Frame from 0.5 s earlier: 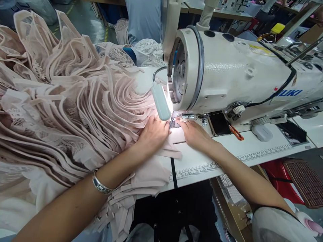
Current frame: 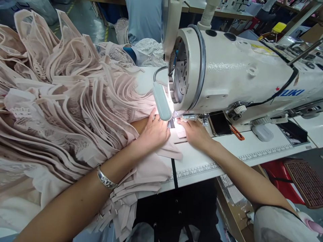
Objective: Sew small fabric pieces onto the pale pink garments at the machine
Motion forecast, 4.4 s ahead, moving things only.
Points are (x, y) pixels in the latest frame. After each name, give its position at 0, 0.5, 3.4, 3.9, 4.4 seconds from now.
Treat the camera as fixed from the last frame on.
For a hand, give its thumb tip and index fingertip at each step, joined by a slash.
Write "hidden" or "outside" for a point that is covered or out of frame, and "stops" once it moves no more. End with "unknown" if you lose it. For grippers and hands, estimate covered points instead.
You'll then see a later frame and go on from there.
plastic packet of pink fabric pieces: hidden hidden (243, 186) (279, 207) (234, 225)
right hand: (187, 129)/(177, 124) (189, 129)/(174, 123) (237, 197)/(241, 196) (318, 220)/(318, 231) (284, 230)/(278, 219)

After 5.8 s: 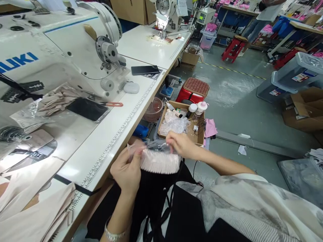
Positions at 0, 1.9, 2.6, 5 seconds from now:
plastic packet of pink fabric pieces: (156, 157) hidden (196, 133) (189, 135)
right hand: (166, 139)/(168, 145) (202, 134)/(200, 135) (204, 134)/(204, 135) (192, 127)/(193, 123)

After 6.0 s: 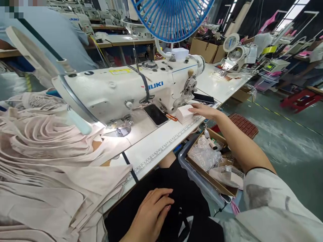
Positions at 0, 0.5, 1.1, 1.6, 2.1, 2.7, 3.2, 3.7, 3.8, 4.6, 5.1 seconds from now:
pale pink garment: hidden hidden hidden hidden hidden hidden (107, 144) (90, 157) (93, 154) (92, 156) (93, 159)
small pink fabric piece: hidden hidden hidden hidden hidden hidden hidden (151, 141) (144, 144) (130, 138) (129, 136)
left hand: (166, 204)/(174, 204) (136, 196)/(144, 188) (169, 138)/(168, 131) (182, 123)/(175, 114) (179, 121)/(174, 115) (183, 120)/(178, 118) (115, 151)/(121, 149) (112, 148)/(120, 144) (108, 150)/(120, 143) (115, 149)/(121, 140) (112, 145)/(121, 138)
right hand: (188, 111)/(185, 109) (185, 106)/(187, 99) (192, 105)/(193, 105) (191, 116)/(187, 113) (188, 119)/(185, 116) (180, 112)/(180, 107) (183, 108)/(184, 107) (156, 126)/(151, 128) (145, 131)/(139, 134) (132, 136)/(134, 137) (127, 133)/(129, 137)

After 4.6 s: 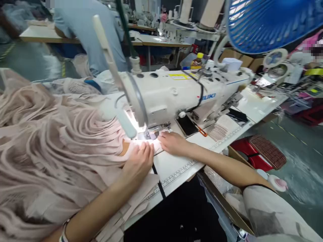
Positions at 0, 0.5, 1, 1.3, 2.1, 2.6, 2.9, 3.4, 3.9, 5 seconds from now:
pale pink garment: (124, 156) (123, 159) (125, 157) (124, 155) (122, 152) (122, 152) (122, 152) (122, 152) (120, 148) (120, 148)
left hand: (146, 154)/(152, 144) (143, 148)/(152, 141) (147, 153)/(155, 144) (146, 150)/(151, 146) (149, 151)/(155, 143) (148, 149)/(154, 141) (148, 147)/(153, 140) (147, 147)/(152, 140) (140, 144)/(144, 146) (145, 147)/(146, 149)
right hand: (160, 141)/(161, 142) (156, 137)/(158, 141) (155, 138)/(157, 142) (155, 143)/(153, 145) (163, 138)/(150, 138) (160, 138)/(151, 138) (158, 138)/(151, 139) (160, 138)/(152, 138) (163, 139)/(153, 142) (161, 143)/(154, 149)

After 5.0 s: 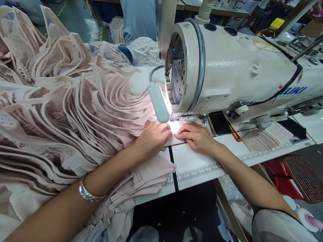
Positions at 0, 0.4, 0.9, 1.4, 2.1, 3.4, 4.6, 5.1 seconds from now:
pale pink garment: (142, 128) (143, 127) (142, 126) (141, 125) (142, 116) (142, 114) (139, 124) hidden
small pink fabric piece: (176, 136) (177, 136) (177, 136) (176, 136) (178, 135) (177, 132) (175, 124) hidden
pale pink garment: hidden hidden hidden hidden (156, 162) (156, 162) (146, 157) (157, 135)
left hand: (167, 134)/(168, 136) (163, 133)/(169, 134) (167, 135)/(169, 130) (168, 133)/(166, 129) (169, 127)/(166, 124) (168, 127)/(168, 120) (145, 176)/(141, 187) (156, 148)/(168, 138)
right hand: (184, 134)/(175, 138) (186, 135)/(173, 136) (187, 133)/(172, 131) (184, 131)/(170, 126) (186, 129)/(178, 130) (185, 130)/(173, 123) (170, 168)/(172, 171) (199, 140)/(198, 140)

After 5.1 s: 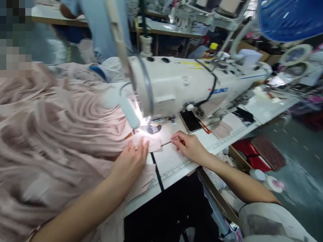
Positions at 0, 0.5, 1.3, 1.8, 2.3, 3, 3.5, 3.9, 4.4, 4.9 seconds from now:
pale pink garment: (139, 143) (136, 135) (138, 141) (131, 148) (131, 149) (129, 150) (128, 146) (128, 145) (126, 146) (125, 146)
small pink fabric piece: hidden (225, 124) (167, 133) (160, 139) (159, 137) (155, 136) (157, 133) (157, 132) (157, 132) (160, 138)
left hand: (137, 155)/(149, 143) (138, 148)/(151, 146) (149, 146)/(153, 139) (150, 148)/(154, 138) (148, 149)/(156, 139) (149, 142)/(152, 144) (151, 145)/(158, 137) (151, 144)/(157, 136) (150, 142)/(157, 135) (150, 140)/(155, 134)
right hand: (174, 138)/(175, 139) (231, 124)/(227, 122) (167, 131)/(165, 129) (164, 135)/(162, 134) (157, 131)/(158, 135) (157, 136)/(152, 136) (162, 133)/(152, 130) (162, 133)/(154, 134) (162, 133)/(153, 133) (158, 133)/(152, 133)

